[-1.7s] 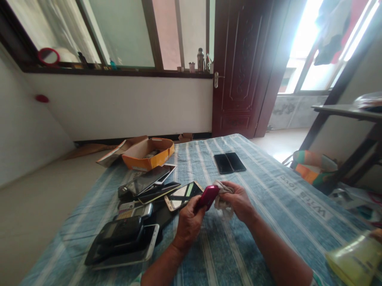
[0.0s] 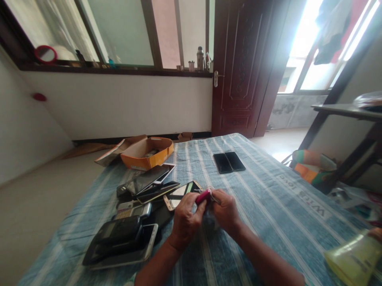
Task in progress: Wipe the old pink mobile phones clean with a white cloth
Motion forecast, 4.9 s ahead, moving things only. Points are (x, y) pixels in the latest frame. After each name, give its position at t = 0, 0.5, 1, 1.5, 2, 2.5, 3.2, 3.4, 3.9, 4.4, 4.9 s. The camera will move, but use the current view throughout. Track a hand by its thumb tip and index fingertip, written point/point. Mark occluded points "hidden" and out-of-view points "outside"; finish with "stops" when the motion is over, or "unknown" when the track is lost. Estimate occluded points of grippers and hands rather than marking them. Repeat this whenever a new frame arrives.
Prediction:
pink mobile phone: (202, 197) (201, 197) (199, 198) (200, 210) (200, 209) (206, 205) (210, 202) (212, 200) (218, 198) (216, 200) (215, 198)
white cloth: (211, 199) (210, 202) (206, 191) (206, 200) (203, 201) (214, 195) (219, 191) stops
left hand: (204, 200)/(204, 198) (202, 199)/(203, 200) (206, 201)/(206, 195) (202, 212)/(204, 214) (201, 211)/(201, 214) (202, 212)/(202, 212) (205, 207)/(208, 207) (205, 206)/(209, 203) (208, 206)/(212, 192) (209, 207)/(212, 195) (208, 205)/(211, 197)
right hand: (214, 201)/(205, 200) (213, 202)/(205, 203) (214, 197)/(202, 190) (213, 200)/(205, 206) (212, 204)/(202, 201) (221, 197)/(211, 193) (222, 196)/(215, 191) (224, 196)/(216, 188) (228, 198)/(217, 187) (223, 197)/(214, 189) (224, 194)/(216, 189)

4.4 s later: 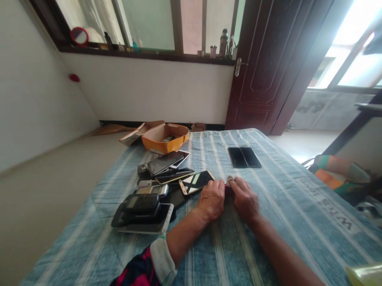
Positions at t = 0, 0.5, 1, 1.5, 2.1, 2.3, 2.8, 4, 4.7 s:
white cloth: (230, 182) (231, 180) (227, 182) (237, 181) (241, 194) (240, 193) (246, 191) (229, 188) (239, 189)
left hand: (220, 196)/(224, 185) (220, 194)/(223, 187) (220, 193)/(223, 188) (219, 193)/(223, 186) (218, 194)/(224, 186) (219, 193)/(224, 186) (219, 194)/(224, 186) (219, 192)/(221, 177) (219, 194)/(226, 183)
right hand: (236, 188)/(227, 180) (237, 186)/(229, 180) (231, 187)/(224, 182) (242, 188)/(233, 181) (245, 194)/(240, 199) (241, 193)/(237, 198) (244, 184)/(240, 179) (234, 189)/(228, 190) (241, 186)/(233, 181)

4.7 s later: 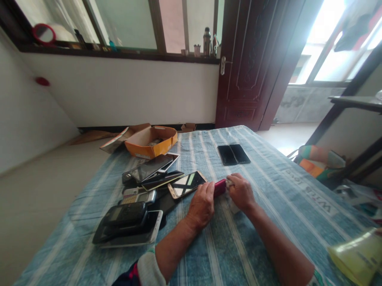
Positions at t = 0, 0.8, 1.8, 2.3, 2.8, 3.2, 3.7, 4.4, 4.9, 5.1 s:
pink mobile phone: (219, 188) (217, 188) (211, 194) (209, 197) (210, 195) (210, 194) (209, 196) (208, 198) (210, 196) (211, 195)
white cloth: (230, 188) (231, 198) (215, 189) (215, 186) (219, 188) (207, 193) (213, 187) (209, 189) (215, 189) (209, 192)
left hand: (210, 195)/(216, 183) (212, 198)/(216, 184) (214, 200)/(212, 197) (210, 207)/(207, 184) (210, 206)/(207, 183) (207, 205)/(206, 182) (209, 206)/(205, 184) (209, 206)/(207, 185) stops
right hand: (232, 184)/(224, 180) (231, 186)/(223, 183) (217, 194)/(214, 195) (216, 192)/(215, 195) (221, 193)/(217, 196) (207, 202)/(206, 202) (215, 189)/(213, 192) (211, 196)/(210, 199) (216, 195)/(213, 198) (211, 199)/(209, 202)

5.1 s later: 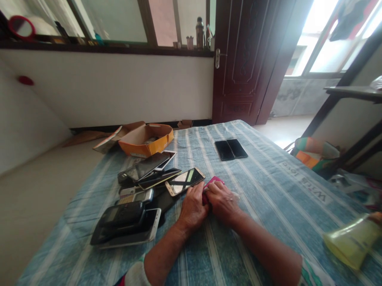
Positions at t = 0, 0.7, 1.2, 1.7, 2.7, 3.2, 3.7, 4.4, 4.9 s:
white cloth: (207, 188) (207, 187) (208, 188) (216, 182) (208, 186) (215, 179) (212, 182) (206, 189) (215, 182)
left hand: (207, 203)/(205, 183) (207, 203)/(207, 183) (207, 203)/(207, 184) (208, 203)/(208, 186) (207, 199)/(207, 190) (208, 194)/(206, 185) (207, 195)/(208, 188) (207, 201)/(208, 190) (208, 203)/(208, 189)
right hand: (209, 195)/(207, 198) (208, 193)/(207, 196) (211, 193)/(208, 196) (219, 188)/(214, 189) (210, 193)/(204, 193) (219, 182)/(211, 180) (217, 187)/(206, 186) (211, 194)/(205, 197) (219, 182)/(211, 179)

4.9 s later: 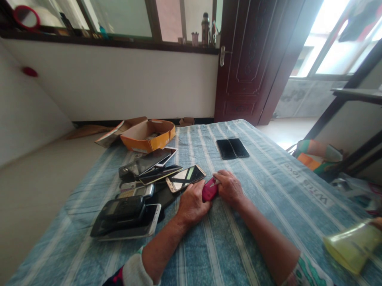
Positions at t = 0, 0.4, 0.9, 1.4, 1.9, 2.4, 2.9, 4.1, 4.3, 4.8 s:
white cloth: (215, 180) (216, 180) (220, 181) (214, 182) (221, 181) (217, 180) (214, 182) (219, 173) (218, 175) (217, 177)
right hand: (219, 181)/(211, 177) (219, 180)/(212, 177) (223, 182)/(221, 185) (218, 181)/(211, 181) (224, 183)/(221, 186) (221, 181)/(214, 180) (219, 183)/(211, 181) (222, 175)/(219, 169) (220, 176)/(218, 176) (221, 179)/(214, 175)

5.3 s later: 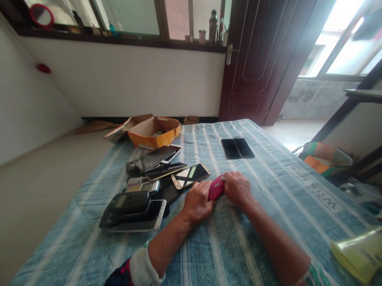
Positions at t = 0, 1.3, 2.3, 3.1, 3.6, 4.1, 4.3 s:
white cloth: (224, 179) (217, 181) (230, 171) (225, 187) (224, 198) (229, 194) (230, 190)
left hand: (213, 199)/(215, 189) (212, 199)/(213, 186) (213, 201)/(212, 182) (217, 196)/(215, 185) (218, 196)/(214, 184) (218, 194)/(214, 186) (218, 195)/(214, 187)
right hand: (228, 180)/(225, 183) (221, 183)/(216, 179) (236, 175)/(232, 173) (230, 192)/(220, 183) (223, 190)/(217, 188) (224, 179)/(221, 180) (227, 174)/(225, 175)

